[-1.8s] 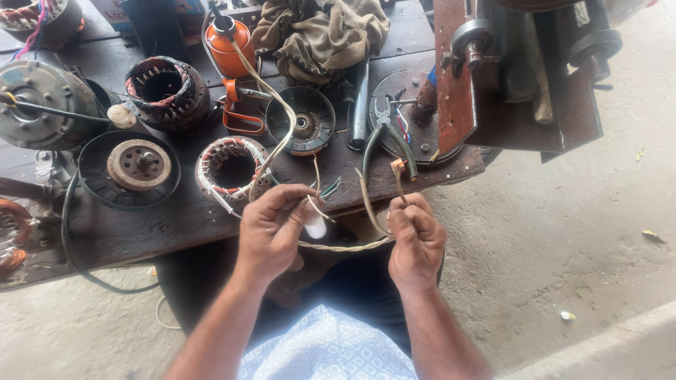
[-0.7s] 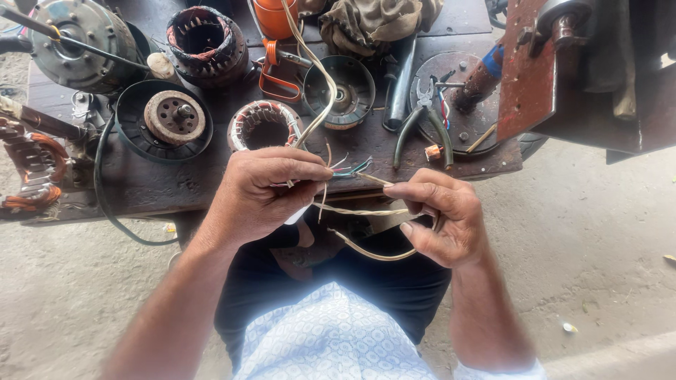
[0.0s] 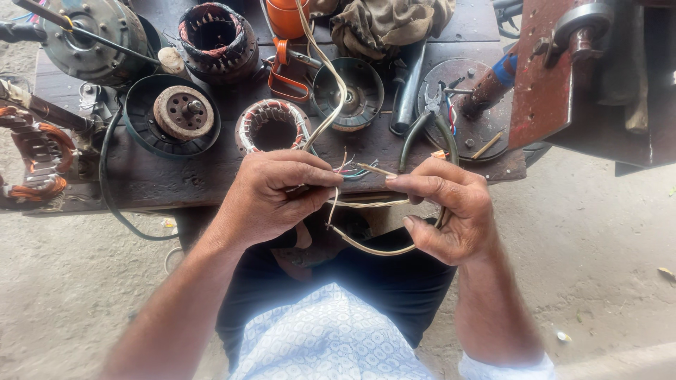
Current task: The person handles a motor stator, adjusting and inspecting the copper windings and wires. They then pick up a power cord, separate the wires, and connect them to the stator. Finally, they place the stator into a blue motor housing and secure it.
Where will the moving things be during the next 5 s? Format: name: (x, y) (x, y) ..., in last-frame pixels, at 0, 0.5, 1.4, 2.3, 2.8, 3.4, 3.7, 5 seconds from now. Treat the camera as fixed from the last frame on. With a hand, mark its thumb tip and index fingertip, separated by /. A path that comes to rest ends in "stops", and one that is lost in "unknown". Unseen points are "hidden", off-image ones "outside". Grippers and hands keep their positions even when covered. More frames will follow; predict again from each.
white cylindrical capacitor: (297, 191) (301, 203) (298, 200) (349, 211) (350, 212) (352, 213) (350, 214) (317, 201)
cream twisted power cord: (338, 204) (343, 199) (347, 199) (337, 238) (339, 236) (340, 240) (340, 240) (339, 217)
left hand: (335, 191)/(341, 179) (330, 200)/(338, 192) (331, 203)/(339, 196) (337, 193)/(340, 180) (345, 194)/(347, 185) (342, 195)/(344, 188) (342, 197)/(343, 190) (330, 190)/(329, 184)
right hand: (411, 221)/(395, 182) (415, 219)/(395, 181) (417, 213)/(404, 180) (406, 175)/(396, 175) (380, 192)/(376, 184) (383, 204)/(380, 195) (382, 207)/(378, 196) (411, 200)/(423, 180)

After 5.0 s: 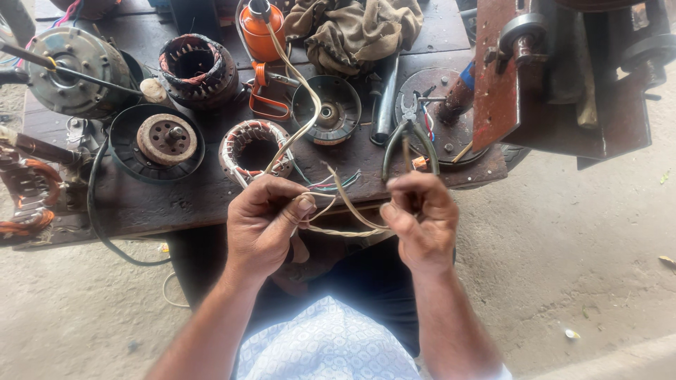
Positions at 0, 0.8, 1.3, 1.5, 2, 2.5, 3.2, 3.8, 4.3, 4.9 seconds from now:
white cylindrical capacitor: (294, 214) (271, 228) (265, 223) (283, 238) (328, 310) (302, 267) (277, 235) (273, 237) (259, 241) (251, 241)
cream twisted power cord: (317, 229) (319, 217) (321, 215) (321, 215) (321, 219) (319, 222) (322, 220) (318, 235) (312, 235) (311, 225)
left hand: (306, 203)/(305, 198) (299, 223)/(294, 205) (278, 219)/(280, 213) (281, 206)/(290, 211) (341, 317)/(343, 300) (327, 269)/(320, 263) (295, 234)/(305, 217) (300, 231)/(301, 219) (299, 223)/(298, 222) (295, 225)/(295, 223)
right hand: (386, 208)/(394, 188) (407, 225)/(437, 177) (427, 212)/(437, 201) (418, 209)/(428, 192) (416, 203)/(425, 182) (407, 216)/(415, 192) (416, 230)/(414, 201) (409, 225)/(408, 196) (398, 233)/(396, 205) (399, 220)/(388, 192)

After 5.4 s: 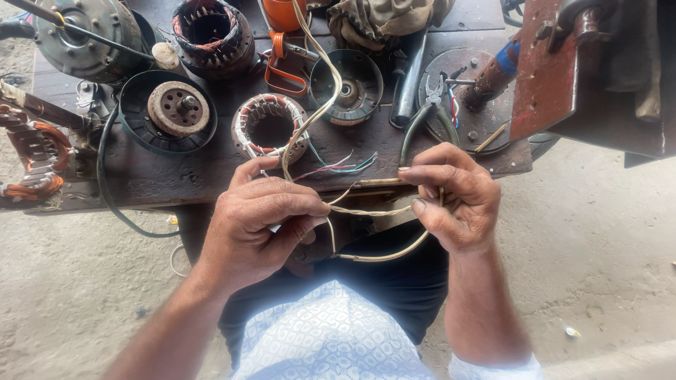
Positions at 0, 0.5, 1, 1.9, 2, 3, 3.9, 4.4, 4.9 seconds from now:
white cylindrical capacitor: (275, 227) (275, 228) (275, 229) (321, 250) (322, 248) (324, 229) (397, 95) (387, 89) (387, 89)
cream twisted power cord: (338, 209) (340, 209) (339, 208) (261, 191) (259, 190) (240, 188) (355, 233) (386, 244) (435, 145)
left hand: (320, 218)/(324, 216) (320, 218)/(324, 216) (319, 220)/(322, 217) (345, 221)/(348, 203) (341, 215)/(341, 201) (309, 221)/(306, 208) (399, 136)/(402, 129) (404, 212)/(398, 185) (409, 145)/(420, 140)
right hand: (421, 201)/(410, 173) (418, 198)/(409, 172) (419, 199)/(410, 174) (368, 218)/(368, 202) (365, 214)/(369, 199) (360, 217)/(366, 203) (461, 252)/(463, 232) (514, 237)/(512, 225) (664, 103)/(640, 82)

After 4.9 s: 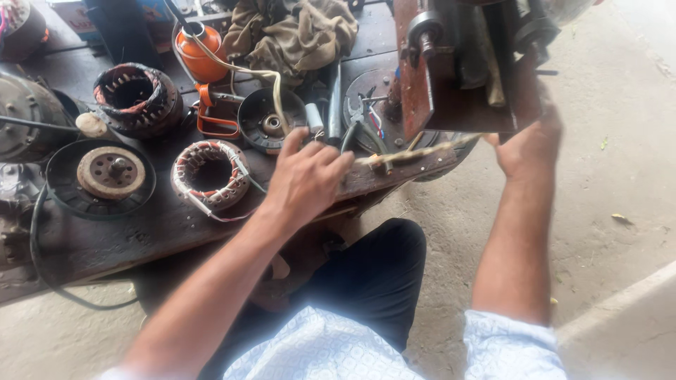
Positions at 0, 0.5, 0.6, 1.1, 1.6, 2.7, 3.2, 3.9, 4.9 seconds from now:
cream twisted power cord: (359, 161) (339, 72) stops
copper-wound stator with white lacing: (210, 175) (210, 175) (210, 175) (210, 175) (210, 175) (210, 175) (206, 172) (253, 176) (257, 175)
blue motor housing cover: (272, 120) (272, 120) (272, 120) (272, 120) (280, 126) (288, 205) (342, 180) (336, 178) (338, 173)
left hand: (339, 166)/(348, 159) (377, 137)/(400, 113) (375, 164)/(392, 138) (172, 244)/(158, 234) (190, 228)/(176, 212) (250, 184)/(262, 151) (246, 208)/(223, 148) (239, 217)/(270, 179) (313, 221)/(321, 206)
right hand: (534, 92)/(517, 78) (434, 181)/(446, 166) (430, 180)/(441, 167) (308, 208)/(307, 199) (294, 161)/(291, 148) (339, 176)/(278, 190) (381, 191)/(326, 155) (358, 198)/(321, 158) (388, 176)/(339, 160)

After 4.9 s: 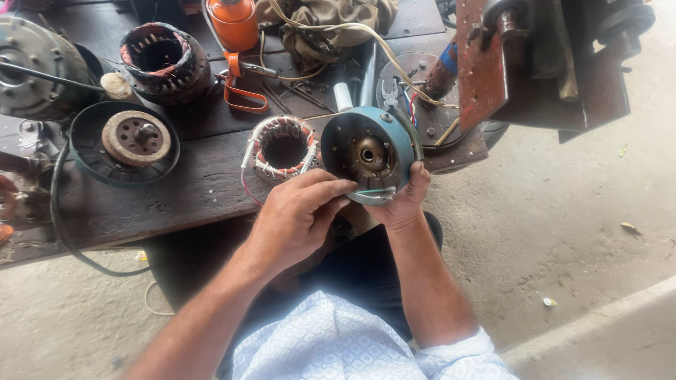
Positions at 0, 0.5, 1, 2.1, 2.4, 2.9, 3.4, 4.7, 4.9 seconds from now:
blue motor housing cover: (368, 155) (378, 165) (367, 169) (344, 164) (347, 165) (340, 164) (291, 163) (316, 150) (320, 153)
left hand: (346, 201)/(356, 186) (359, 208)/(384, 191) (352, 217)/(372, 196) (335, 216)/(354, 187) (338, 233)/(328, 232) (350, 242)/(349, 246) (309, 261)/(304, 261) (285, 210)/(294, 188) (282, 186)/(293, 178)
right hand: (421, 162)/(370, 141) (437, 179)/(389, 154) (422, 184)/(380, 164) (372, 197)/(352, 118) (361, 208)/(365, 114) (340, 211)/(372, 120) (293, 214)/(308, 120) (318, 209)/(346, 105) (318, 208)/(350, 112)

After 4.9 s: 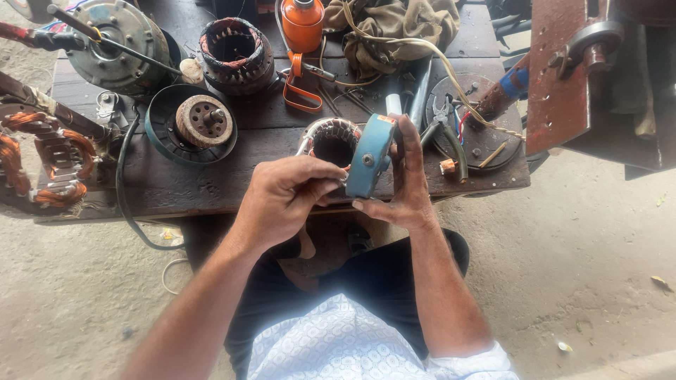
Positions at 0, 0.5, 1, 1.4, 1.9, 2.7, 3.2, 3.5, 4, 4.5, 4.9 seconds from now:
blue motor housing cover: (372, 156) (373, 157) (372, 156) (370, 157) (369, 158) (372, 155) (371, 158) (370, 157) (390, 150) (408, 132) (416, 132)
left hand: (333, 182)/(345, 176) (361, 168)/(374, 159) (359, 162)/(368, 159) (358, 169)/(367, 162) (357, 166)/(364, 159) (360, 165)/(368, 158) (359, 164)/(367, 156) (361, 164)/(368, 156) (363, 157)/(367, 149) (390, 121)/(392, 110) (407, 99)/(390, 79)
right hand: (355, 209)/(405, 121) (359, 212)/(407, 119) (358, 212)/(405, 120) (357, 214)/(400, 120) (354, 211)/(398, 118) (360, 209)/(397, 116) (360, 211)/(396, 122) (357, 210)/(393, 120) (377, 194)/(416, 103) (444, 144)/(410, 110) (463, 132)/(422, 108)

